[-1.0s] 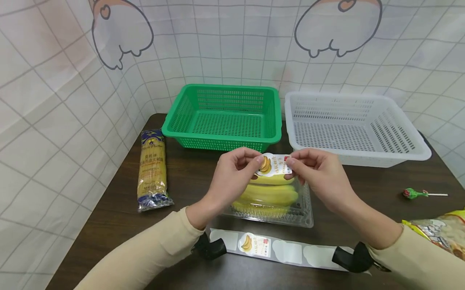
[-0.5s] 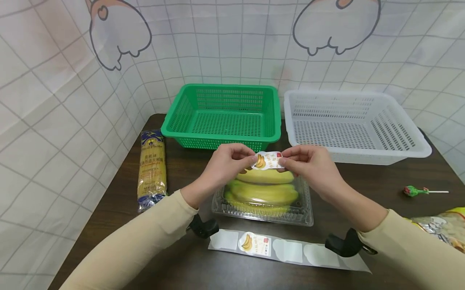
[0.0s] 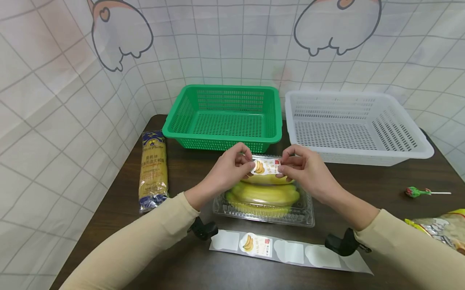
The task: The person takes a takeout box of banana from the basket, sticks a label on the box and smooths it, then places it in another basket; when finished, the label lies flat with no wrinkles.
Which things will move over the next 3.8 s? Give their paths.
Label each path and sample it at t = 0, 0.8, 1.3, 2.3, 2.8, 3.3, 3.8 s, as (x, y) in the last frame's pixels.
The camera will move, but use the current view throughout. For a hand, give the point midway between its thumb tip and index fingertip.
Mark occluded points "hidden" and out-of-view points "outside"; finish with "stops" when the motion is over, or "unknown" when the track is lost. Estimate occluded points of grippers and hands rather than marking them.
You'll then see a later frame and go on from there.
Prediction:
white banana label sticker: (265, 167) (265, 178) (264, 179) stops
left hand: (252, 162) (255, 176) stops
right hand: (277, 165) (270, 177) (267, 177) (269, 179) stops

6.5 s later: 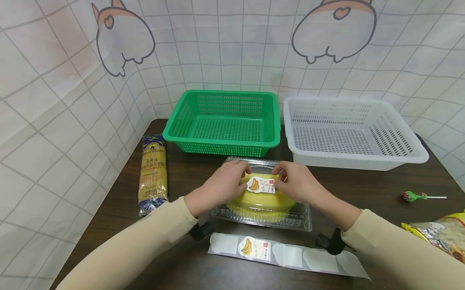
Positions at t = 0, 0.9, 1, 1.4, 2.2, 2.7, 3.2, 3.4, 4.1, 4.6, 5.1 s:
left hand: (247, 178) (251, 186) (250, 187) (252, 192) (252, 193) (248, 192) (254, 195) (251, 194) (247, 189) (231, 165) (233, 166)
right hand: (272, 178) (270, 185) (271, 185) (272, 184) (272, 197) (275, 196) (264, 197) (264, 198) (251, 194) unknown

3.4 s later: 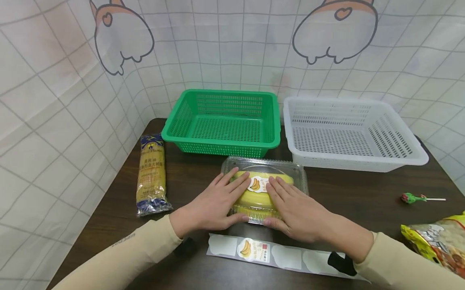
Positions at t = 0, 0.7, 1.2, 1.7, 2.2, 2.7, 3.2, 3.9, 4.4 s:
left hand: (250, 195) (246, 190) (230, 165) stops
right hand: (264, 199) (251, 195) unknown

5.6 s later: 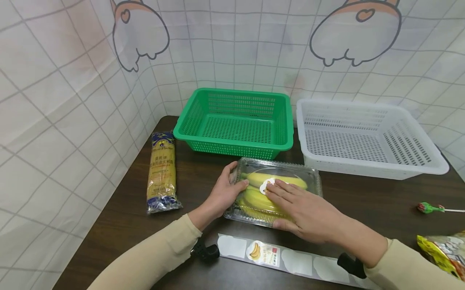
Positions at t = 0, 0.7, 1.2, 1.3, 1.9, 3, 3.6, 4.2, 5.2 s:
right hand: (267, 204) (281, 204) (291, 205) (292, 205) (264, 197) (262, 201) (276, 201) (262, 194) (277, 193)

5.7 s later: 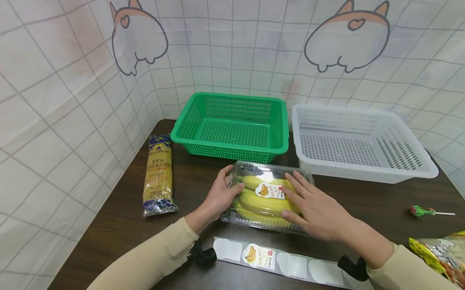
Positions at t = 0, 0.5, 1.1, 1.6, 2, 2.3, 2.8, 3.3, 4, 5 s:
right hand: (278, 198) (254, 200) (256, 204) (272, 207) (279, 208) (281, 207) (277, 195) (278, 195) (274, 203) (256, 197)

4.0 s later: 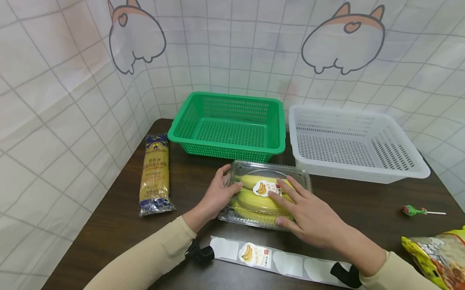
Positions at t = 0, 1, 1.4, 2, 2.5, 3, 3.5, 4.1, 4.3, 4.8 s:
right hand: (271, 202) (253, 197) (253, 202) (260, 204) (269, 204) (278, 205) (282, 204) (270, 199) (279, 200) unknown

